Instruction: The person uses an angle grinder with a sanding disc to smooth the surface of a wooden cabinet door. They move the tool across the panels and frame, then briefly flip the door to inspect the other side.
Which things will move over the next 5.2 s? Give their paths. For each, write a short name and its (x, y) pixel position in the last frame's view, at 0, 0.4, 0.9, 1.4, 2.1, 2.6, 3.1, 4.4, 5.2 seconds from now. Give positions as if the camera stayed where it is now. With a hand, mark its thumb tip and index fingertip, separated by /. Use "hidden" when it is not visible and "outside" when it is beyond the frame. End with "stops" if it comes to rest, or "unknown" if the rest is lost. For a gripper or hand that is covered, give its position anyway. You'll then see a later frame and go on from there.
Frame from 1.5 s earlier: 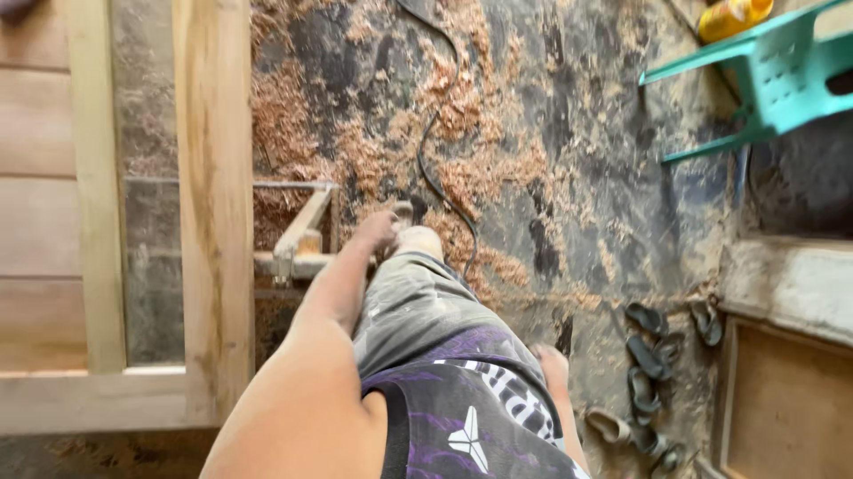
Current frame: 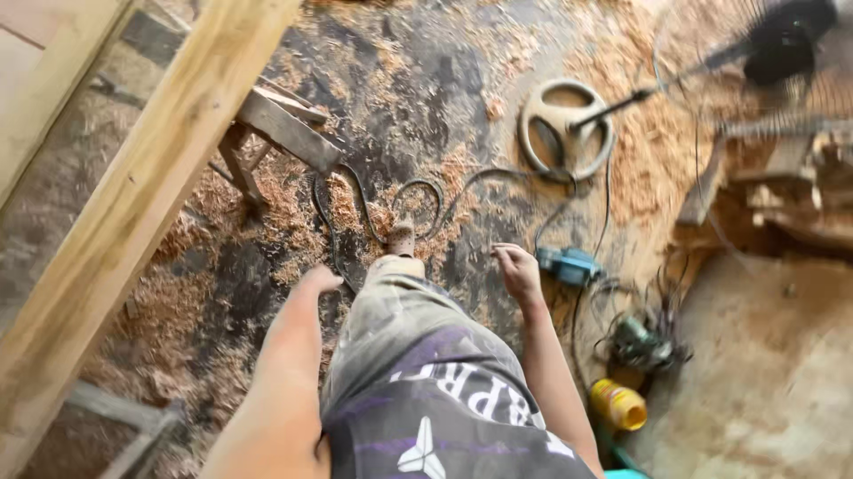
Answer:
left hand: (346, 272)/(337, 271) (413, 89)/(405, 88) outside outside outside outside outside outside outside
right hand: (498, 244)/(493, 243) (554, 120)/(551, 123) outside outside outside outside outside outside outside

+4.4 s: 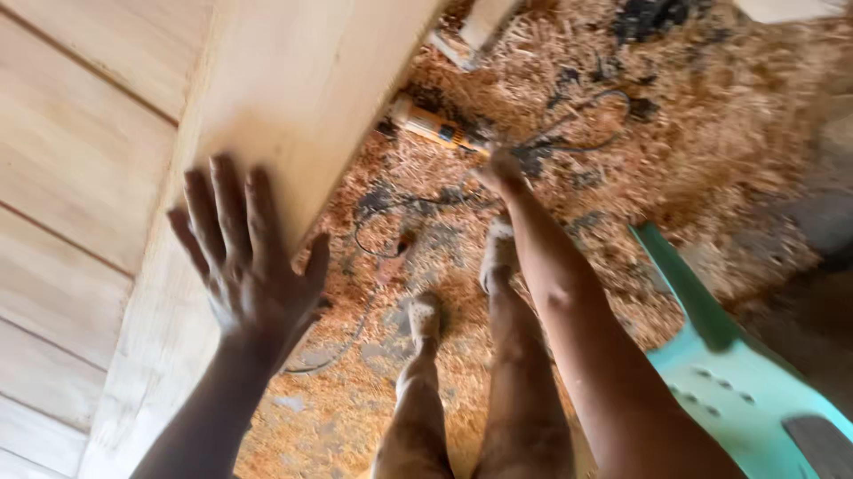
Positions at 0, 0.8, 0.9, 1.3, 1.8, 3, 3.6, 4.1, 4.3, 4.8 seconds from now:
orange angle grinder with sanding disc: (437, 129) (448, 158) (438, 174) (424, 250) outside outside outside outside outside outside
left hand: (314, 231)/(251, 167) (314, 235)/(239, 173) (320, 235)/(240, 170) (329, 250)/(238, 177) outside outside outside outside outside outside
right hand: (476, 168)/(502, 135) (447, 185)/(468, 175) (438, 196)/(440, 184) (469, 288)/(470, 279) outside outside outside outside outside outside

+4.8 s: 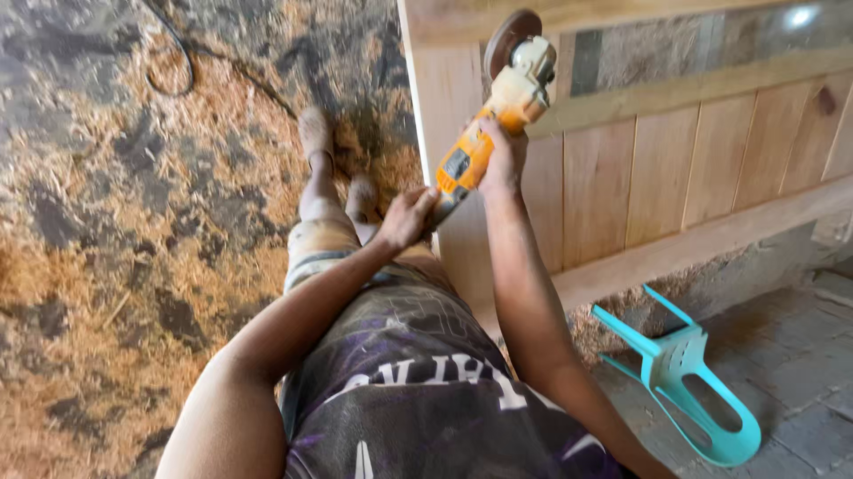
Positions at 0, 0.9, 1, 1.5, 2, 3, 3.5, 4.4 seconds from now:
orange angle grinder with sanding disc: (489, 128) (519, 15) (549, 7) (450, 64) (532, 30) (463, 40) (472, 40) (483, 77)
left hand: (435, 190)/(440, 206) (487, 41)/(521, 52) (513, 20)/(544, 34) (426, 87)/(456, 90) (504, 39)/(522, 66) (433, 51)/(471, 66) (438, 52)/(469, 69) (450, 91)/(486, 103)
right hand: (485, 120)/(484, 111) (500, 20)/(499, 9) (526, 0)/outside (438, 65)/(450, 39) (516, 26)/(515, 16) (445, 42)/(450, 35) (449, 36)/(455, 29) (467, 80)/(474, 73)

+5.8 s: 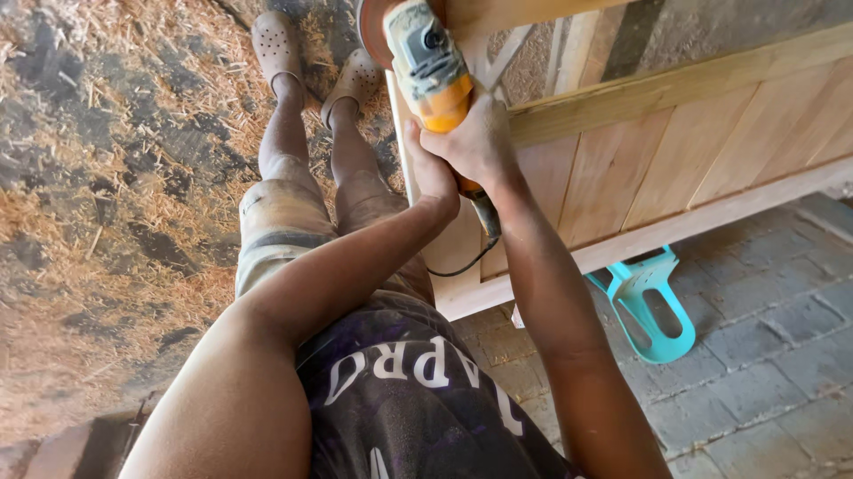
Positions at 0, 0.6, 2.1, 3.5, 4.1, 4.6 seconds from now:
orange angle grinder with sanding disc: (441, 104) (449, 109) (565, 9) (467, 22) outside (545, 25)
left hand: (406, 124)/(444, 107) (418, 128)/(456, 117) (517, 20)/(550, 38) (422, 52)/(467, 48) (575, 0)/(573, 28) (497, 34)/(521, 41)
right hand: (422, 127)/(443, 90) (439, 134)/(458, 99) (546, 31)/(558, 7) (448, 48)/(469, 8) (599, 7)/outside (521, 40)/(526, 14)

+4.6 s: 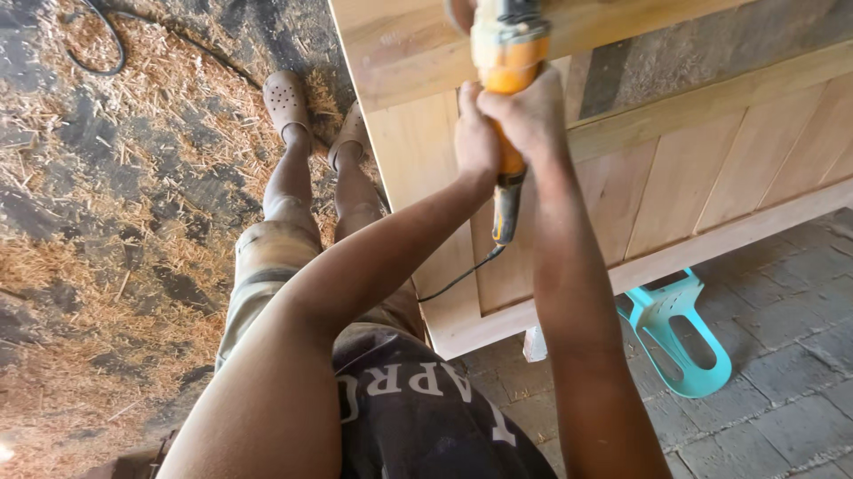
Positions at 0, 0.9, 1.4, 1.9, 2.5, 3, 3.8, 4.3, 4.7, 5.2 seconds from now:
orange angle grinder with sanding disc: (509, 75) (452, 191) (485, 275) (838, 259) (575, 84) (641, 80) (642, 59) (623, 61) (593, 98) (488, 111)
left hand: (466, 85)/(494, 88) (398, 206)/(429, 205) (451, 293)/(459, 275) (838, 308)/(790, 304) (578, 124)/(579, 112) (646, 102)/(635, 105) (637, 77)/(618, 87) (644, 66)/(627, 77) (589, 116)/(579, 120) (495, 146)/(495, 138)
right hand: (484, 92)/(488, 67) (438, 230)/(461, 194) (455, 301)/(473, 280) (780, 271)/(807, 255) (571, 107)/(592, 83) (623, 90)/(640, 69) (613, 68)/(633, 50) (614, 66)/(631, 45) (571, 106)/(592, 86) (498, 138)/(518, 110)

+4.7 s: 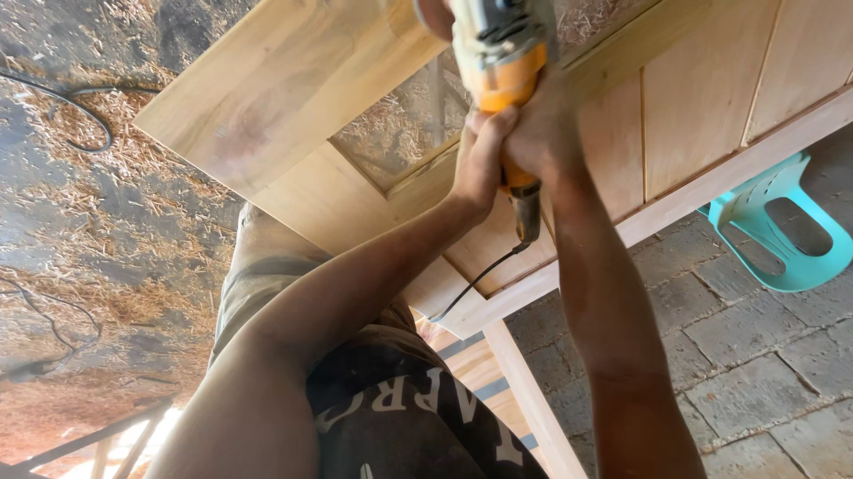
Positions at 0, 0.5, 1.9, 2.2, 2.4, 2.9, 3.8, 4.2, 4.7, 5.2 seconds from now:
orange angle grinder with sanding disc: (505, 82) (382, 147) (623, 4) outside (573, 14) (498, 55) (467, 80) (350, 140) (274, 170) (552, 63)
left hand: (503, 112)/(509, 101) (403, 183)/(415, 156) outside outside/(629, 3) (577, 30)/(581, 27) (495, 86)/(499, 76) (469, 114)/(484, 103) (376, 169)/(389, 145) (307, 202)/(332, 164) (548, 88)/(539, 89)
right hand: (474, 110)/(498, 71) (396, 181)/(411, 137) unknown

